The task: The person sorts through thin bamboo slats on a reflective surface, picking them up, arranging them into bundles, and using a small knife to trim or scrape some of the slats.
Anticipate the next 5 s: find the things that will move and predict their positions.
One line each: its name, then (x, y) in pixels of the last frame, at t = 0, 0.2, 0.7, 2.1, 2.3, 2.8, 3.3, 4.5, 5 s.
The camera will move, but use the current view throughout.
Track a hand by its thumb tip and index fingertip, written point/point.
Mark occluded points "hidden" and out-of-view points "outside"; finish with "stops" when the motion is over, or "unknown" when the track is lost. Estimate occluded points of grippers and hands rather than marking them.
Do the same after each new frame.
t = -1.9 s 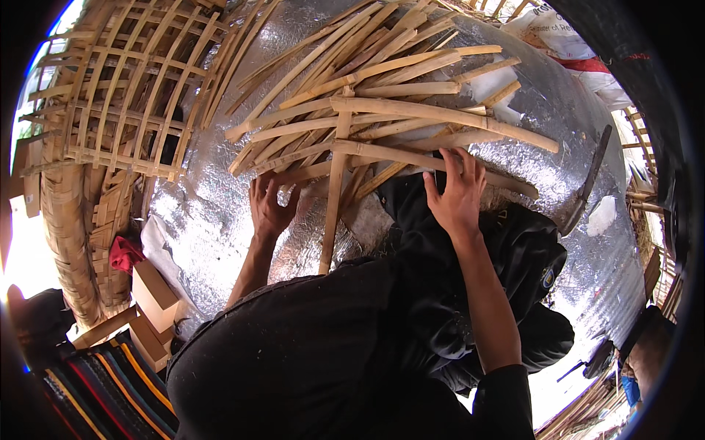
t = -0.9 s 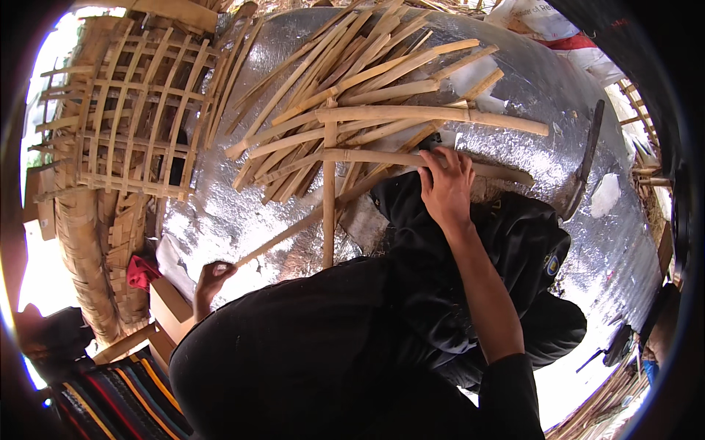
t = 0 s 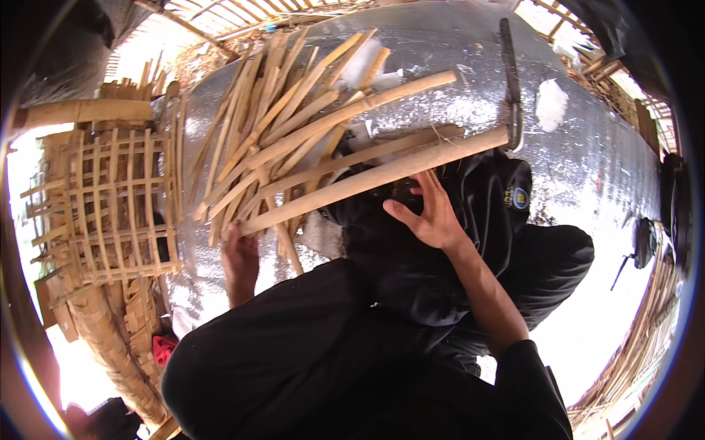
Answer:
flat bamboo slat: (359, 156) (359, 156) (359, 156) (361, 141) (271, 97) (200, 125) (175, 156) hidden hidden
long bamboo slat: (374, 177) (389, 179) (378, 184) (365, 189) stops
left hand: (225, 225)/(232, 220) (269, 216)/(274, 213) (276, 214)/(272, 219) (301, 172)/(294, 159) (229, 175)/(221, 168) (192, 189)/(184, 183) (180, 198)/(176, 195) (305, 177)/(301, 166) (257, 181)/(253, 168)
right hand: (390, 205)/(403, 166) (443, 172)/(436, 159) (434, 216)/(453, 192) (432, 173)/(435, 155) stops

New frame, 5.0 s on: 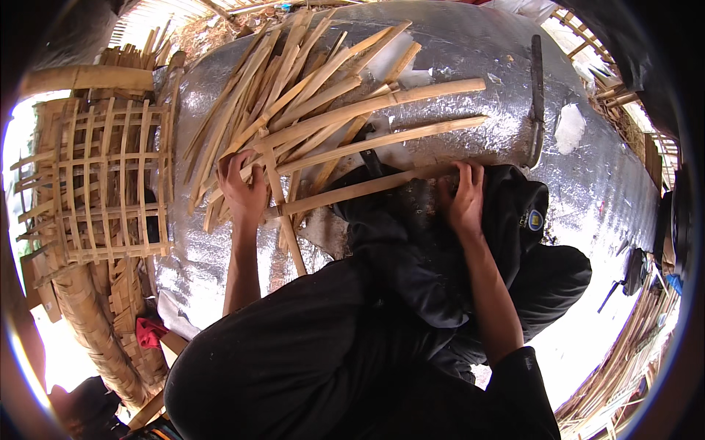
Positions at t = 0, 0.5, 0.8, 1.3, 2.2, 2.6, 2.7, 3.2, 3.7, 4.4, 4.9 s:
narrow pointed bamboo slat: (363, 145) (362, 145) (364, 147) (243, 88) (236, 95) hidden hidden hidden hidden hidden hidden
thin bamboo slat: hidden hidden hidden hidden hidden (229, 100) (223, 97) (205, 100) (333, 95) (373, 149) (379, 148)
left hand: (263, 165)/(261, 151) (279, 175)/(277, 159) (295, 174)/(289, 155) (228, 164)/(227, 156) (218, 148)/(209, 144) (207, 153)/(205, 149) (205, 150)/(206, 149) (199, 139)/(203, 136) (287, 136)/(281, 132) (359, 158)/(351, 144) (326, 166)/(321, 150)

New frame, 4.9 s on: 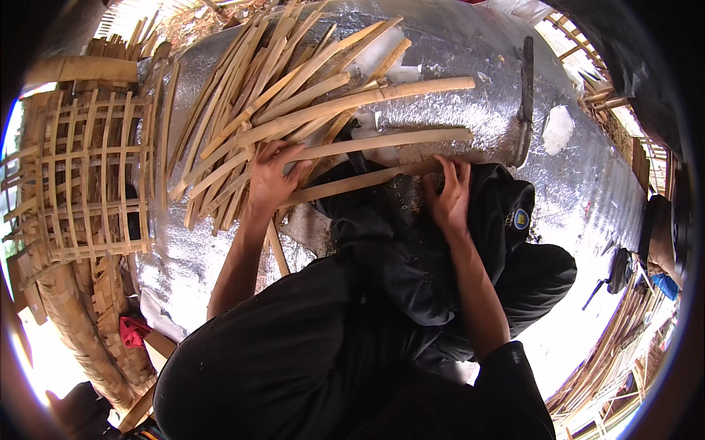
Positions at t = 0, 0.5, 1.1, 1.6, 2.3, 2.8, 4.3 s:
thin bamboo slat: (363, 144) (362, 136) (195, 75) (171, 108) (159, 119) hidden hidden
small bunch of bamboo slats: (157, 126) (157, 126) (157, 126) (157, 126) (148, 129) (137, 139) (144, 127)
left hand: (309, 161)/(304, 145) (306, 158)/(300, 139) (186, 142)/(176, 140) (183, 160)/(171, 154) (168, 166)/(162, 168) (144, 161)/(156, 165) (150, 171)/(133, 173)

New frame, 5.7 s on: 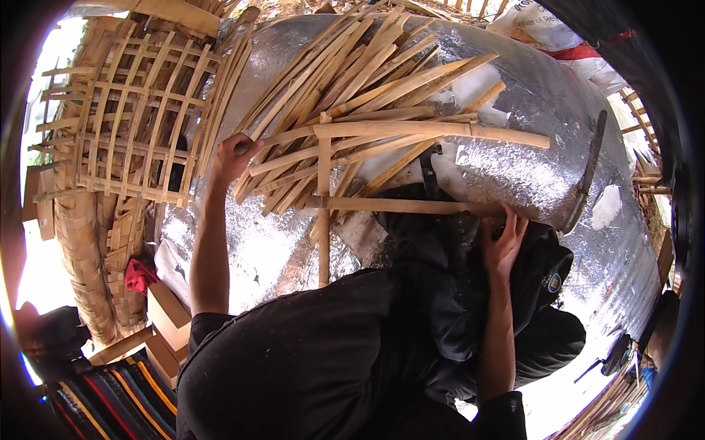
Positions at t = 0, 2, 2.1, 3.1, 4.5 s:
pale bamboo slat: (358, 114) (454, 154) (457, 154) (460, 172) (448, 179)
left hand: (261, 142)/(253, 145) (383, 157)/(384, 140) (382, 157)/(384, 139) (380, 169)/(381, 146) (334, 170)/(327, 161)

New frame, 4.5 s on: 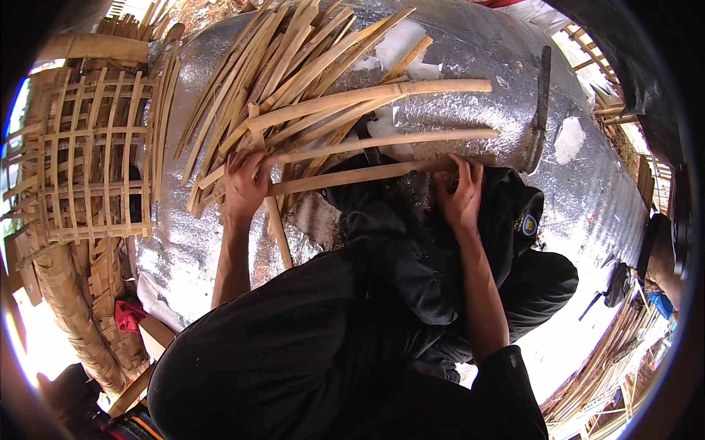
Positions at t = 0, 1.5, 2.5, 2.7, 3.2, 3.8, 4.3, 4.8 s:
yellowish bamboo slat: hidden hidden hidden (275, 69) (251, 48) (206, 104) (355, 188) (374, 182)
straight bamboo slat: (269, 191) (269, 191) (269, 191) (269, 191) (253, 192) (234, 212) (219, 189) (219, 189)
left hand: (274, 162)/(266, 155) (243, 149)/(236, 139) (244, 120)/(235, 115) (301, 78)/(294, 72) (251, 45)/(254, 44) outside (406, 188)/(412, 167) (340, 177)/(330, 159)
right hand: (439, 175)/(452, 155) (440, 174)/(453, 155) (443, 174)/(457, 155) (442, 174)/(454, 154) (442, 173)/(451, 155) (441, 173)/(452, 155) (465, 174)/(473, 159) (474, 174)/(466, 170)

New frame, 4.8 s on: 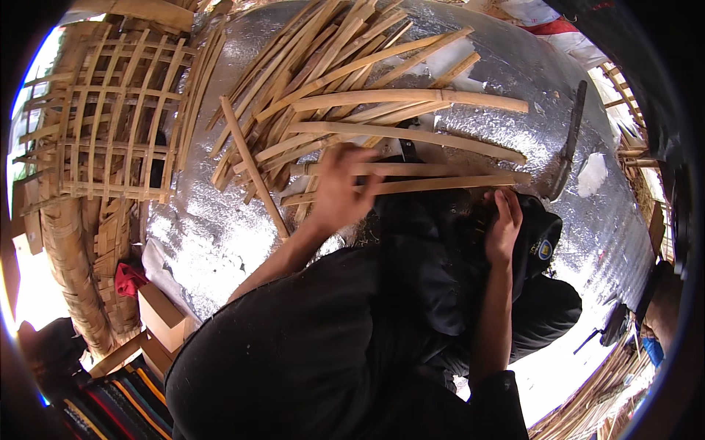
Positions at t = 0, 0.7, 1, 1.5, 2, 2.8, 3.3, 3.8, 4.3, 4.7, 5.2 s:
wide bamboo slat with node: (411, 95) (411, 95) (411, 95) (411, 95) (411, 95) (411, 95) (404, 97) (440, 59) (565, 174) (552, 190) (543, 185)
long bamboo slat: (402, 169) (402, 169) (402, 169) (402, 169) (423, 171) (403, 132) (397, 97) (424, 63) (554, 175) (545, 191) (538, 185)
yellowish bamboo slat: (408, 186) (408, 186) (408, 186) (408, 186) (416, 183) (405, 140) (404, 106) (437, 56) (572, 177) (559, 197) (554, 194)
straight bamboo slat: (251, 167) (240, 166) (259, 153) (257, 169) (256, 171) (252, 176) (238, 179) (286, 176) (372, 194) stops
slender bamboo slat: hidden hidden hidden hidden hidden (330, 149) (330, 149) (330, 149) (333, 140) (337, 114) (390, 177)
left hand: (375, 175)/(369, 155) (251, 176)/(246, 174) (261, 155)/(259, 152) (267, 178)/(248, 165) (271, 183)/(248, 165) (267, 179)/(249, 170) (249, 176)/(234, 169) (295, 190)/(286, 177) (323, 184)/(320, 172) (299, 198)/(300, 212) (286, 237)/(280, 254)
right hand: (501, 193)/(494, 187) (488, 177)/(482, 174) (498, 182)/(490, 176) (502, 183)/(493, 178) (480, 193)/(485, 172) (440, 150)/(441, 131) (436, 106)/(433, 85) (493, 108)/(500, 92) (553, 187)/(556, 199) (539, 198)/(541, 208) (533, 198)/(530, 205)

